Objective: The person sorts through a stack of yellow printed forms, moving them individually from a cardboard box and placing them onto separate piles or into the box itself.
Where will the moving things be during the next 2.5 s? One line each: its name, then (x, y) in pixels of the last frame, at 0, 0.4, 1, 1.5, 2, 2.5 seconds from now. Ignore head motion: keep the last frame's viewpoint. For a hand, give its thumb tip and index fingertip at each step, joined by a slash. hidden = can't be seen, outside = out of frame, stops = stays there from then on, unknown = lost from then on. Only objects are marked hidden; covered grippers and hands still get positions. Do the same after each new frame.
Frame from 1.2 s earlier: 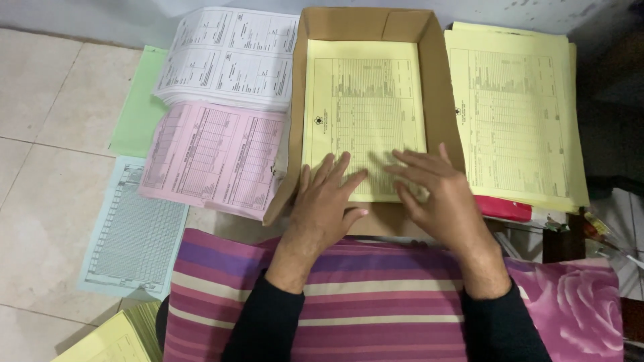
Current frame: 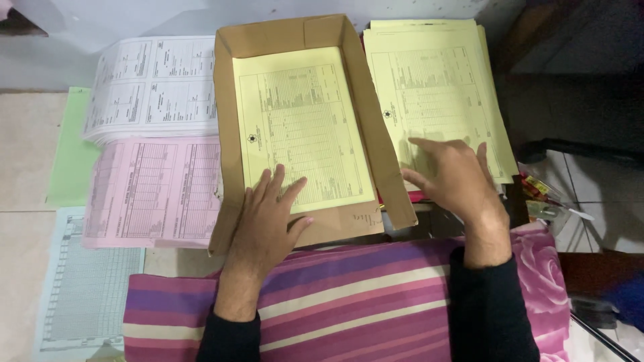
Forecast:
yellow printed form: (435, 104) (434, 109) (433, 104) (388, 92) (306, 130) (294, 133)
left hand: (311, 217)/(304, 180) (310, 217)/(304, 180) (310, 219)/(303, 177) (316, 200)/(305, 155) (277, 201)/(277, 201) (329, 232)/(312, 181)
right hand: (400, 185)/(406, 139) (416, 194)/(409, 144) (454, 172)/(434, 149) (437, 145)/(411, 120) (350, 204)/(330, 182) (351, 185)/(333, 162)

